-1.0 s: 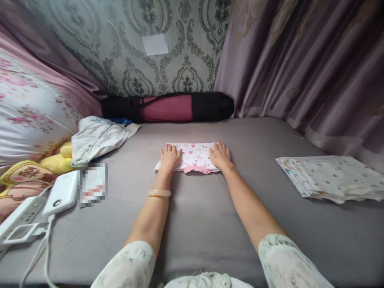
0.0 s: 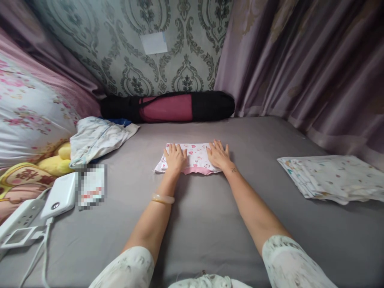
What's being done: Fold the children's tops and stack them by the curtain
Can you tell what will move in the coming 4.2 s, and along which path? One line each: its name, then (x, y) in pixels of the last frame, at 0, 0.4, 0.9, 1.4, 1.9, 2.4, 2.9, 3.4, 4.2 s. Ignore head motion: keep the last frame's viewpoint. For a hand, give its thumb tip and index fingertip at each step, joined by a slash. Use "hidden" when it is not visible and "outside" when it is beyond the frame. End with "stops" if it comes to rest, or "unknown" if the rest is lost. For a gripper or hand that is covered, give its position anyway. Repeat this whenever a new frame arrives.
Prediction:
left hand: (185, 150)/(178, 146) (180, 151)/(175, 147) (180, 150)/(175, 146) (179, 150)/(173, 146) (182, 149)/(177, 145) (187, 152)/(184, 146) (177, 149)/(180, 146) (162, 147)/(164, 143) (156, 147)/(159, 143)
right hand: (208, 148)/(209, 144) (210, 149)/(212, 144) (209, 148)/(210, 142) (206, 149)/(207, 144) (199, 151)/(201, 145) (193, 152)/(194, 146) (187, 152)/(188, 146) (179, 152)/(182, 146) (163, 152)/(166, 145)

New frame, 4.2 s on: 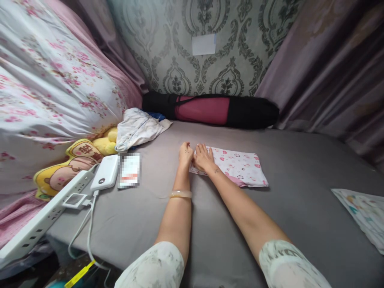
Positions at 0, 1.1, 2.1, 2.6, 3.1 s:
left hand: (187, 147)/(189, 143) (216, 156)/(216, 150) (211, 155)/(206, 150) (205, 153)/(197, 147) (198, 155)/(194, 159)
right hand: (194, 153)/(197, 146) (220, 158)/(219, 151) (240, 159)/(242, 154) (246, 159)/(250, 155) (266, 164)/(264, 168)

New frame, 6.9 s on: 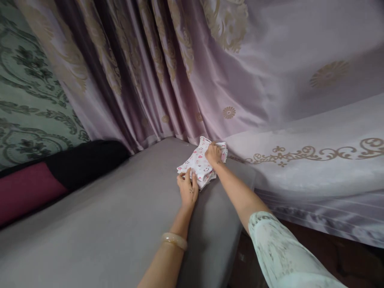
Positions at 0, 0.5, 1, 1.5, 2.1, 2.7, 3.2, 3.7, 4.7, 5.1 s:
folded pink-patterned children's top: (202, 161) (202, 159) (76, 257) stops
left hand: (194, 175)/(190, 169) (196, 177)/(191, 171) (197, 177)/(191, 172) (194, 177)/(190, 174) (183, 180)/(187, 180) (174, 190)/(176, 187) (128, 220)/(133, 218) (107, 239)/(112, 231) unknown
right hand: (212, 150)/(213, 143) (204, 149)/(210, 144) (207, 148)/(216, 147) (189, 156)/(192, 154) (186, 163)/(190, 162) (182, 170)/(183, 164) unknown

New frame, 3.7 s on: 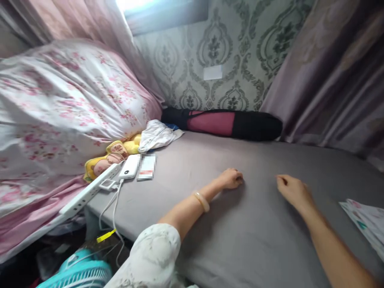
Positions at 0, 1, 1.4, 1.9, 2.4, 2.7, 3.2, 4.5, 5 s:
white baby top with blue trim and ties: (157, 135) (158, 134) (158, 134) (161, 132) (200, 155) (216, 159) (228, 159) (238, 183) (239, 182)
left hand: (240, 182)/(242, 180) (152, 145)/(151, 142) (155, 144)/(154, 143) (176, 135)/(177, 131) (220, 142)/(224, 140) (240, 146)/(242, 144) (228, 147)/(233, 137) (224, 150)/(221, 154) (224, 149)/(221, 154)

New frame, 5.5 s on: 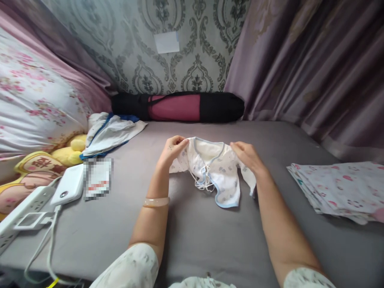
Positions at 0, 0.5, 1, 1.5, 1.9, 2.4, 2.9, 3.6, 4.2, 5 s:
white baby top with blue trim and ties: (211, 168) (212, 168) (213, 160) (216, 152) (214, 141) (216, 149) (214, 147) (204, 181) (203, 173) (201, 165)
left hand: (190, 140)/(187, 145) (191, 140)/(188, 145) (187, 122)/(184, 122) (182, 114)/(178, 115) (186, 113)/(184, 115) (189, 112)/(185, 116) (182, 109)/(178, 113) (185, 149)/(184, 152) (185, 144)/(184, 146) (194, 147)/(193, 144)
right hand: (232, 147)/(227, 148) (228, 147)/(227, 147) (247, 131)/(244, 132) (254, 116)/(250, 119) (247, 118)/(241, 121) (248, 112)/(244, 117) (259, 110)/(252, 116) (221, 149)/(222, 152) (217, 145)/(219, 147) (209, 148)/(211, 142)

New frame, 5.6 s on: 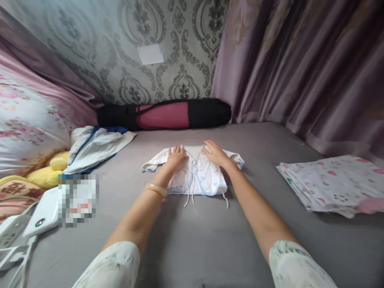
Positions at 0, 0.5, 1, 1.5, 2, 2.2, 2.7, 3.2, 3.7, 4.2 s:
left hand: (188, 156)/(185, 149) (213, 162)/(214, 159) (215, 163)/(215, 156) (216, 162)/(215, 158) (215, 162)/(214, 158) (214, 162)/(214, 159) (215, 163)/(214, 159) (214, 164)/(214, 159) (210, 160)/(211, 156) (170, 155)/(169, 151)
right hand: (204, 148)/(204, 142) (235, 164)/(238, 159) (238, 157)/(234, 152) (245, 156)/(240, 151) (221, 153)/(219, 147) (214, 155)/(214, 150) (230, 154)/(236, 150) (219, 154)/(220, 149) (211, 154)/(209, 148) (208, 159)/(208, 152)

